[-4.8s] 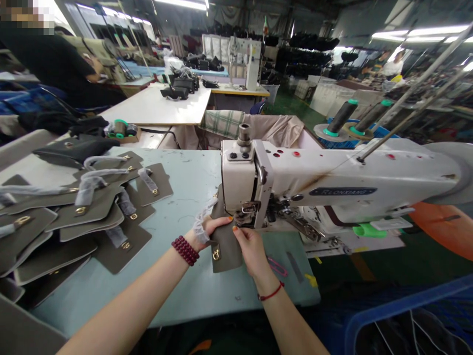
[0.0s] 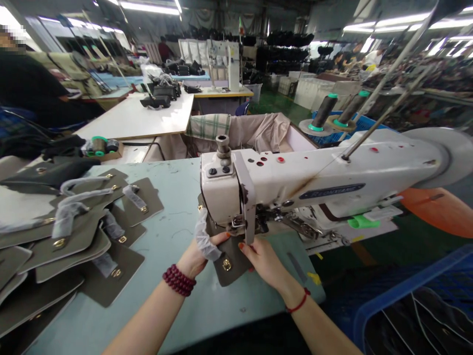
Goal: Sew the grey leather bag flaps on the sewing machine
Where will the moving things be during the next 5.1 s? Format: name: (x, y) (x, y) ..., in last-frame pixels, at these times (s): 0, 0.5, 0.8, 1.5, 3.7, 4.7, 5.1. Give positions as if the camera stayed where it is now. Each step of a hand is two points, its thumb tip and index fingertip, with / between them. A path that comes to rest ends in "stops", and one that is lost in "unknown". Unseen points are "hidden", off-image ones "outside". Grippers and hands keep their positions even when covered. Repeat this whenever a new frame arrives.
grey leather bag flap with wrapped handle: (225, 245) (219, 235) (217, 241) (217, 241) (203, 244) (187, 259) (189, 259)
left hand: (231, 233)/(223, 211) (225, 225)/(227, 210) (209, 252)/(219, 243) (231, 257)/(232, 275) unknown
right hand: (240, 243)/(238, 253) (234, 244)/(232, 255) (236, 250)/(236, 264) (240, 259)/(238, 271) (243, 256)/(242, 268) (233, 237)/(230, 250) (240, 259)/(235, 270)

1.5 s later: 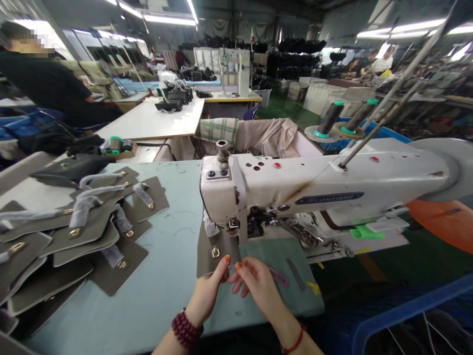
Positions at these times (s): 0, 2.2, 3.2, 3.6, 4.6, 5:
grey leather bag flap with wrapped handle: (216, 242) (202, 244) (186, 256) (188, 257) (198, 243) (205, 233)
right hand: (237, 261)/(234, 272) (240, 258)/(239, 270) (231, 238)/(228, 251) (237, 261)/(232, 272) (232, 235)/(226, 248) (232, 231)/(224, 245)

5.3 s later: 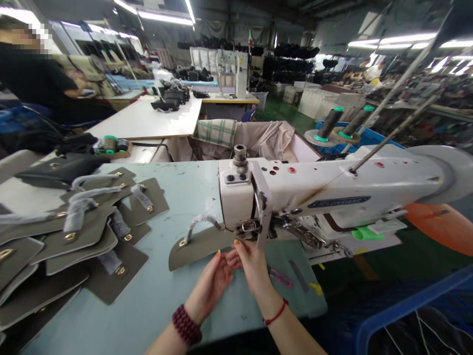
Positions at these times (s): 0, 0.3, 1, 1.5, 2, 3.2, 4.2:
grey leather bag flap with wrapped handle: (202, 246) (198, 246) (194, 248) (192, 258) (205, 283) (218, 294) (224, 299)
left hand: (223, 254)/(236, 258) (232, 235)/(233, 252) (234, 236)/(234, 245) (231, 241)/(235, 240) (232, 239)/(240, 245) (237, 236)/(242, 230) (237, 237)/(241, 233)
right hand: (236, 240)/(230, 249) (241, 261)/(235, 271) (236, 278)/(230, 291) (237, 280)/(231, 292) (247, 275)/(245, 290) (235, 241)/(232, 255) (236, 242)/(235, 259)

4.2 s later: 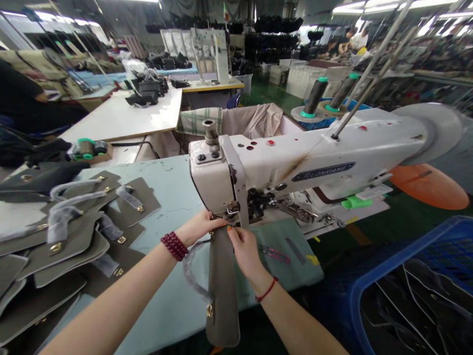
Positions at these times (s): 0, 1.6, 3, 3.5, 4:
grey leather bag flap with wrapped handle: (222, 281) (231, 270) (227, 260) (207, 278) (212, 279)
left hand: (230, 222)/(234, 218) (220, 214)/(219, 216) (218, 219)/(224, 216) (196, 243)/(200, 236) (202, 266)/(192, 243)
right hand: (230, 227)/(231, 244) (234, 233)/(240, 247) unknown

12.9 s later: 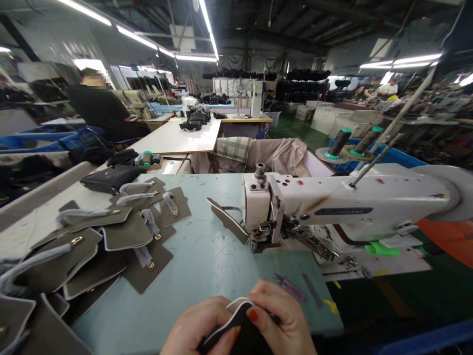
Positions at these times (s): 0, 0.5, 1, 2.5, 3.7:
grey leather bag flap with wrapped handle: (238, 332) (240, 332) (238, 336) (218, 284) (237, 228)
right hand: (249, 309)/(237, 318) (252, 302)/(242, 312) (252, 294)/(250, 316) (231, 301)/(230, 319) (251, 250)/(249, 262)

